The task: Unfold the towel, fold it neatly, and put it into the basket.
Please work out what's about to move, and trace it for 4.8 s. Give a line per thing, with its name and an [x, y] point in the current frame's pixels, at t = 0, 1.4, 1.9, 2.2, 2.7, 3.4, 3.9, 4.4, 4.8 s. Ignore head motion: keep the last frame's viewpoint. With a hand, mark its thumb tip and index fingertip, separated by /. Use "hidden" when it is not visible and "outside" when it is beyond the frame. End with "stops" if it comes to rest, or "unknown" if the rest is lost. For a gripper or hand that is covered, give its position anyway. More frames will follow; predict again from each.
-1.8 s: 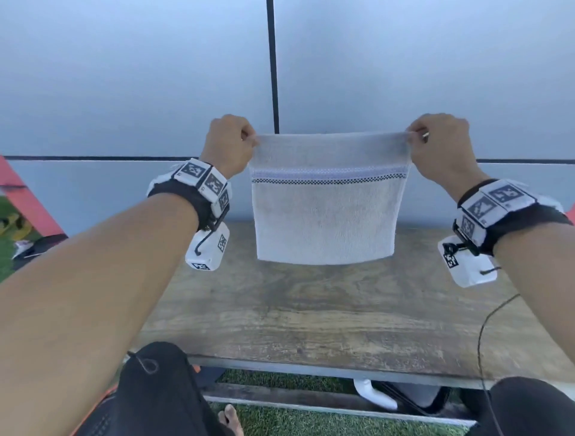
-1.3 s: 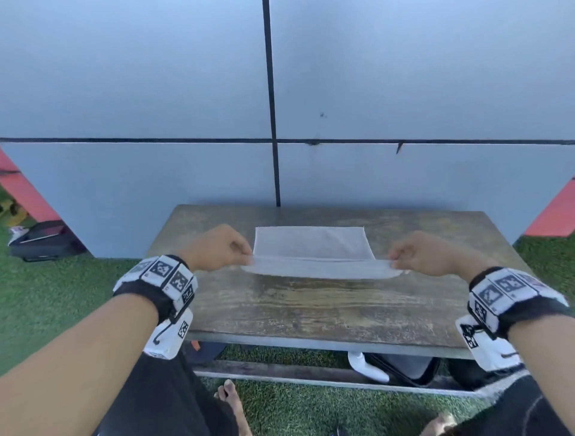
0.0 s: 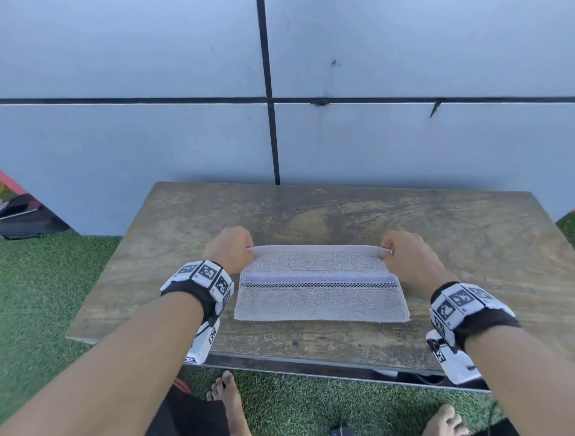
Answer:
white towel with checkered stripe: [321, 283] [318, 294] [317, 286] [318, 285] [315, 288] [326, 306] [318, 324] [320, 305] [316, 320]
left hand: [250, 251]/[248, 254] [238, 307]/[224, 319] [313, 279]/[310, 254] [313, 281]/[308, 252] [289, 283]/[273, 254] [268, 341]/[283, 309] [268, 362]/[310, 329] [288, 304]/[270, 338] [297, 314]/[277, 332]
right hand: [385, 250]/[384, 252] [402, 315]/[417, 323] [319, 285]/[322, 257] [322, 285]/[324, 255] [336, 286]/[345, 257] [370, 334]/[344, 299] [381, 361]/[344, 323] [345, 338]/[344, 335] [340, 315]/[356, 337]

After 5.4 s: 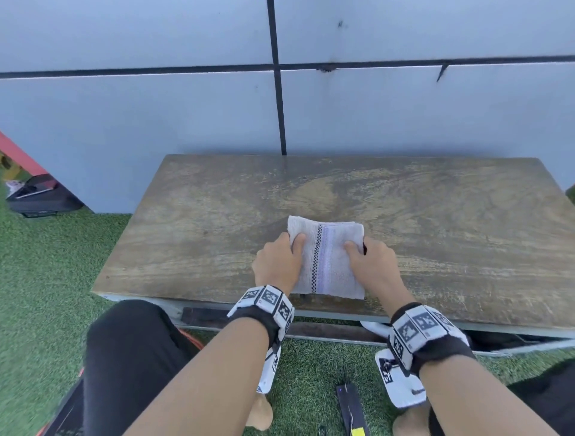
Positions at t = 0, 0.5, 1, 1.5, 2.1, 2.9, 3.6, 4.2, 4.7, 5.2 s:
white towel with checkered stripe: [326, 257] [323, 258] [329, 259] [328, 261] [330, 264] [338, 273] [330, 272] [321, 261] [137, 243] outside
left hand: [302, 233]/[289, 252] [307, 249]/[288, 236] [326, 259]/[321, 241] [321, 262]/[320, 236] [311, 260]/[303, 233] [313, 271]/[303, 265] [307, 240]/[299, 245] [293, 239]/[289, 242] [82, 228]/[85, 227] outside
right hand: [349, 242]/[364, 259] [338, 242]/[341, 220] [341, 254]/[340, 244] [335, 260]/[336, 231] [338, 263]/[346, 236] [352, 266]/[369, 266] [353, 247]/[354, 249] [350, 250]/[346, 249] [178, 228]/[152, 201] outside

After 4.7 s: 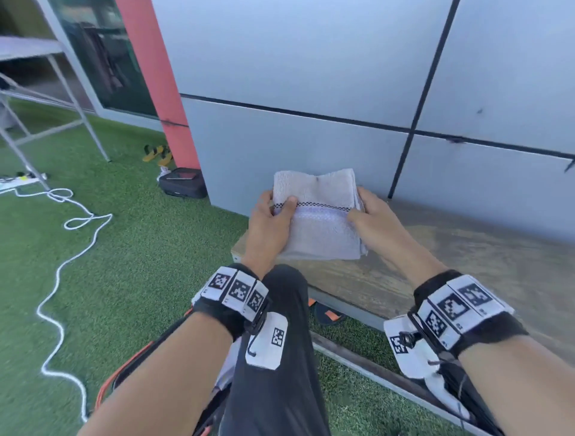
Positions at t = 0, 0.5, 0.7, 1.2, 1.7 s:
white towel with checkered stripe: [317, 216] [142, 306] [175, 345] [190, 358] [173, 378]
left hand: [293, 196]/[289, 197] [122, 315]/[105, 314] [158, 352]/[156, 346] [180, 363]/[183, 357] [170, 384]/[161, 384]
right hand: [351, 213]/[336, 192] [175, 288]/[171, 283] [197, 328]/[195, 331] [207, 350]/[203, 347] [196, 372]/[194, 363]

